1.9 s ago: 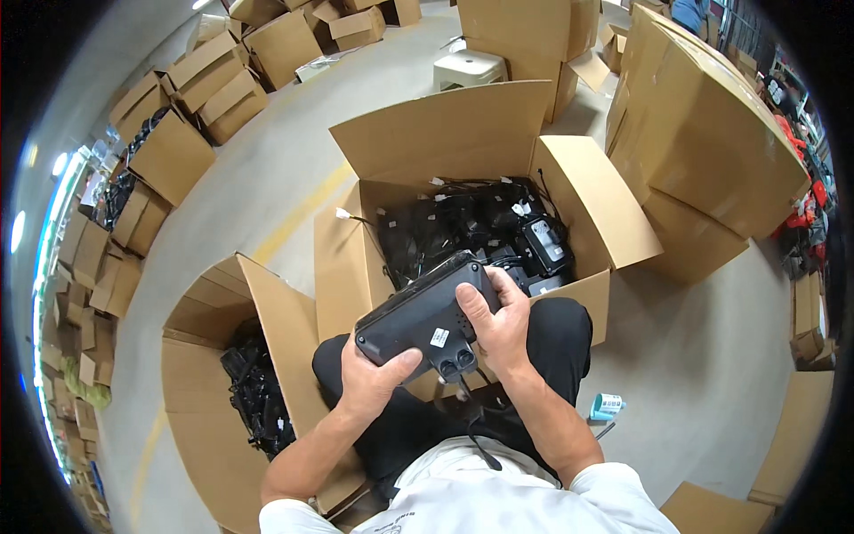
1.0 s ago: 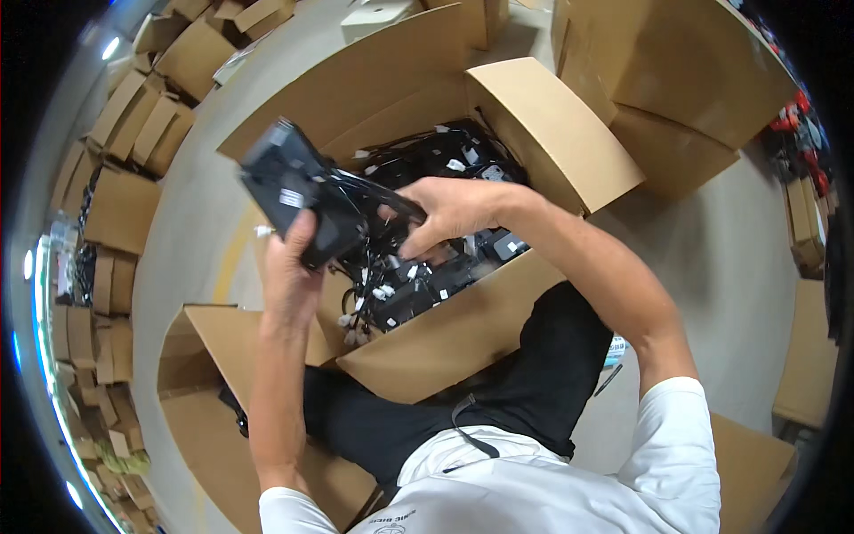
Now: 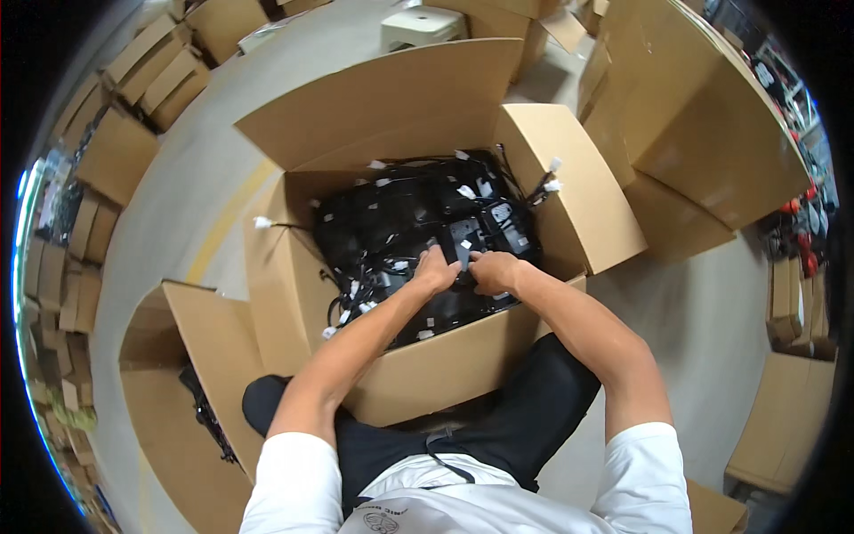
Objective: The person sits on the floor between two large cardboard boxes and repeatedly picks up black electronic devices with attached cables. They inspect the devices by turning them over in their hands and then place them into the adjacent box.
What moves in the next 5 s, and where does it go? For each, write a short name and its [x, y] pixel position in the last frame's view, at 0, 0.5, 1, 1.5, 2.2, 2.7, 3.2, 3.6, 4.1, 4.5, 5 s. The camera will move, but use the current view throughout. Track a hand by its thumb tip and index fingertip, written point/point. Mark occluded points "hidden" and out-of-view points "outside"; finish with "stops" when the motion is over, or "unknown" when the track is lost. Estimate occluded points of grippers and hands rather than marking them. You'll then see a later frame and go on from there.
black display unit with cable: hidden hidden hidden hidden [180, 396] [232, 387] [221, 278] [260, 418] [251, 320] [249, 384] [253, 391]
black display unit with film-covered screen: hidden hidden hidden hidden [176, 434] [159, 443] [206, 364] [214, 392] [184, 339] [230, 352] [234, 360]
left hand: [466, 264]/[449, 251] outside [222, 407]/[208, 399] [254, 419]/[248, 414] [162, 436]/[159, 418] [114, 437]/[118, 387] [161, 354]/[173, 343] [197, 377]/[226, 351] [273, 414]/[273, 376] [174, 364]/[212, 344] [240, 418]/[207, 367]
right hand: [482, 287]/[479, 274] [493, 274]/[491, 257] [494, 262]/[497, 252] [484, 264]/[489, 248] [449, 265]/[446, 245] [214, 415]/[188, 350] [233, 311]/[218, 274] [271, 407]/[213, 415] [276, 359]/[290, 294] [266, 415]/[271, 340] [282, 405]/[292, 343]

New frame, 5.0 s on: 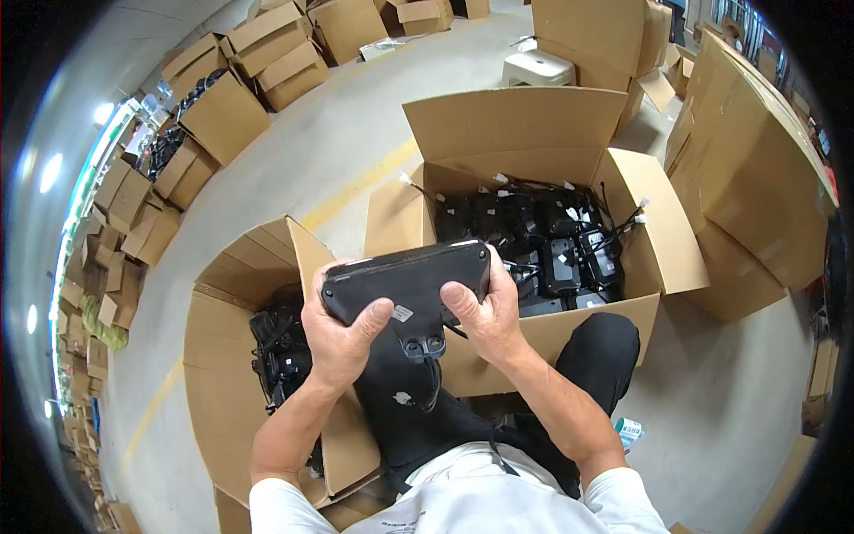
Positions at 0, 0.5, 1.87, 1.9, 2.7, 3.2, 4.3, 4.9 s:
black display unit with cable: [406, 287] [465, 187] [515, 272] [517, 273] [520, 273] [520, 273] hidden hidden
black display unit with film-covered screen: [403, 254] [472, 115] hidden hidden hidden hidden hidden hidden
black display unit with cable: hidden hidden hidden hidden hidden [273, 369] [270, 310] [247, 290]
left hand: [390, 302]/[358, 265] [451, 221]/[437, 188] [509, 274]/[508, 278] [510, 275]/[512, 279] [334, 254]/[337, 245] [288, 375]/[260, 368] [255, 339]/[248, 284] [196, 311]/[197, 286]
right hand: [445, 289]/[452, 258] [467, 175]/[483, 101] [556, 258]/[554, 257] [558, 258]/[555, 257] [545, 270]/[535, 246] [575, 271]/[571, 250] [271, 302]/[264, 266] [311, 252]/[290, 260]

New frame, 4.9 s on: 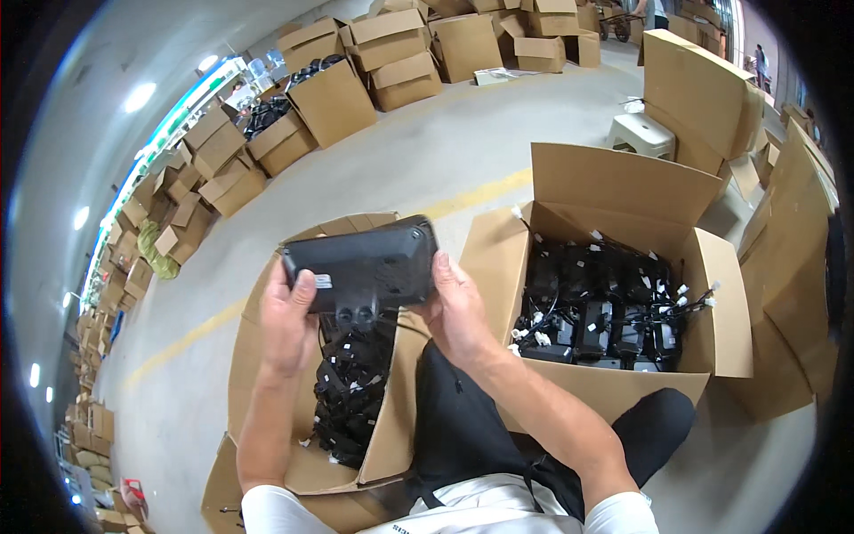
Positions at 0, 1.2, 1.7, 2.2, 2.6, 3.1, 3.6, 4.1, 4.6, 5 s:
black display unit with cable: [360, 268] [523, 194] [578, 235] [568, 319] stops
black display unit with cable: hidden hidden hidden hidden hidden hidden hidden hidden [334, 367] [297, 334]
left hand: [303, 271]/[307, 249] [481, 235]/[454, 183] [570, 253]/[566, 253] [551, 321]/[548, 331] [550, 321]/[540, 328] [549, 337]/[536, 338] [373, 288]/[370, 281] [360, 417]/[351, 412] [267, 326]/[278, 331] [270, 244]/[294, 243]
right hand: [442, 252]/[411, 254] [566, 223]/[569, 183] [604, 292]/[597, 269] [602, 315]/[599, 314] [603, 309]/[601, 309] [606, 312]/[603, 307] [626, 309]/[626, 288] [625, 320]/[626, 303] [615, 318]/[617, 302] [446, 324]/[431, 258]

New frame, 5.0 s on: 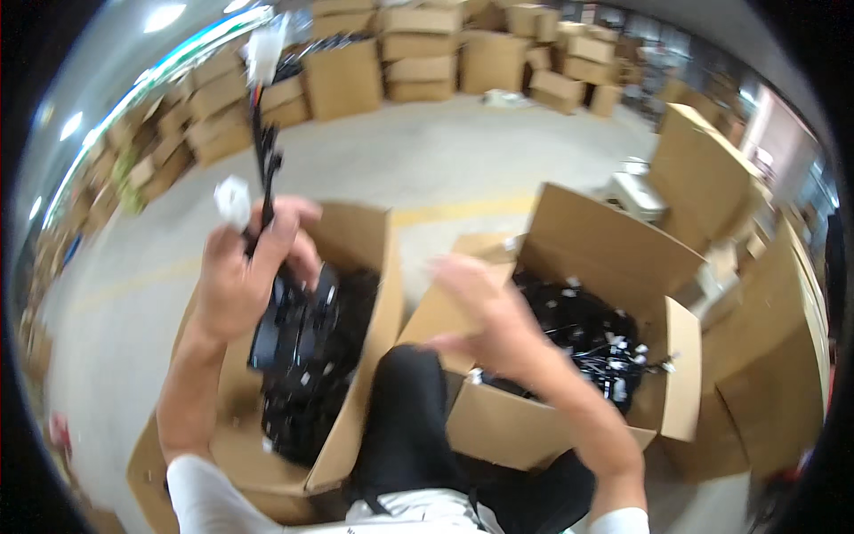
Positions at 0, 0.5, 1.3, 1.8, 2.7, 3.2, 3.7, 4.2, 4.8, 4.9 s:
black display unit with cable: [294, 324] [489, 387] [615, 328] [586, 383] [533, 383] [542, 405] [548, 410] [569, 395] [498, 356] [500, 361]
black display unit with film-covered screen: hidden hidden [556, 384] [495, 337] [541, 354] [550, 376] [555, 388] [584, 367] hidden hidden
left hand: [290, 214]/[313, 219] [497, 220]/[497, 180] [547, 367]/[562, 362] [478, 318]/[491, 319] [507, 365]/[510, 357] [514, 391]/[520, 375] [540, 428]/[532, 387] [553, 434]/[544, 392] [493, 352]/[481, 348] [491, 351]/[484, 355]
right hand: [437, 341]/[443, 273] [503, 289]/[492, 295] [685, 313]/[651, 312] [605, 363]/[605, 346] [558, 392]/[590, 356] [589, 401]/[592, 382] [591, 417]/[592, 389] [594, 451]/[609, 358] [540, 364]/[535, 358] [539, 361]/[535, 356]

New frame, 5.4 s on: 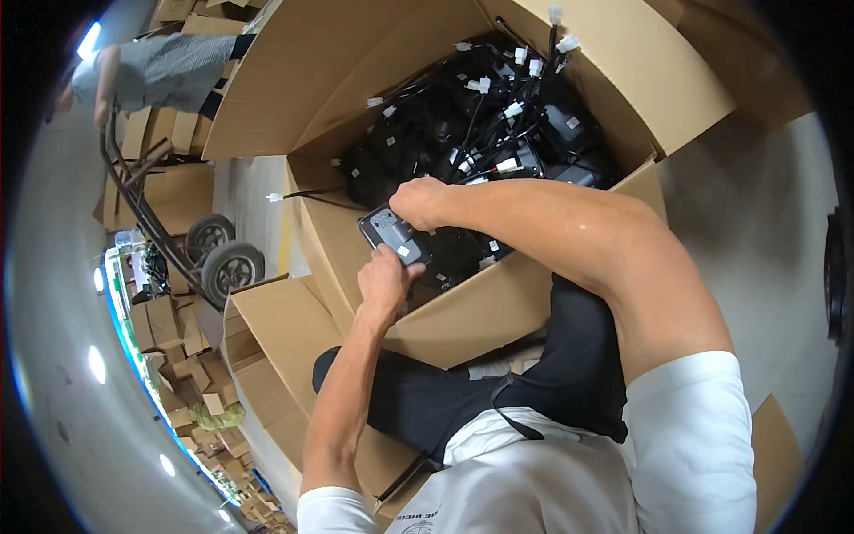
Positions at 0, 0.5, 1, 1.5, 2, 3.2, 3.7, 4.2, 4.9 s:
black display unit with cable: hidden hidden hidden [366, 403] [364, 411] [281, 446] [290, 389] [313, 386] [297, 379]
black display unit with film-covered screen: hidden hidden hidden hidden hidden [259, 398] [272, 295] [298, 337] [281, 345]
left hand: [408, 263]/[387, 260] [411, 248]/[390, 218] [272, 331]/[253, 310] [375, 396]/[364, 394] [368, 411]/[363, 403] [260, 407]/[269, 400] [278, 386]/[278, 351] [275, 364]/[300, 343] [289, 387]/[280, 345]
right hand: [423, 221]/[414, 216] [423, 211]/[423, 208] [439, 185]/[413, 170] [499, 130]/[486, 113] [402, 230]/[393, 218] [280, 435]/[270, 392] [287, 394]/[288, 345] [309, 386]/[317, 341] [301, 366]/[309, 305]

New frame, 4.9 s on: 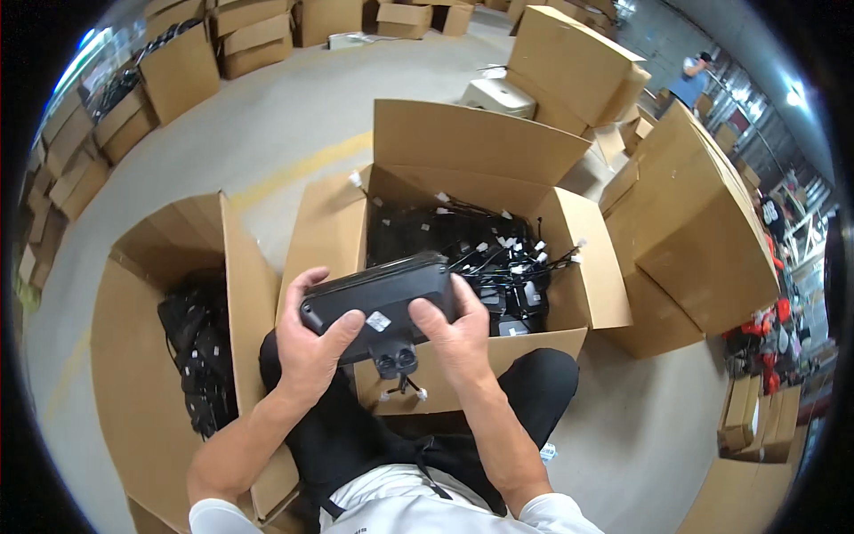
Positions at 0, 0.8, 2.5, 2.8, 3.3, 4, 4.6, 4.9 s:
black display unit with cable: [379, 310] [407, 216] [505, 284] [407, 328] hidden hidden hidden hidden
black display unit with film-covered screen: [374, 274] [409, 189] hidden hidden hidden hidden hidden hidden
black display unit with cable: hidden hidden hidden hidden hidden [209, 405] [194, 326] [201, 274]
left hand: [361, 311]/[331, 276] [326, 293]/[286, 241] [330, 281]/[311, 255] [320, 278]/[303, 254] [354, 289]/[338, 258] [230, 393]/[227, 401] [200, 328]/[200, 330] [184, 295]/[200, 286]
right hand: [413, 300]/[425, 269] [431, 263]/[468, 165] [529, 242]/[522, 257] [426, 312]/[427, 321] [435, 334]/[433, 326] [490, 310]/[489, 292] [484, 307]/[482, 291] [266, 303]/[229, 264]

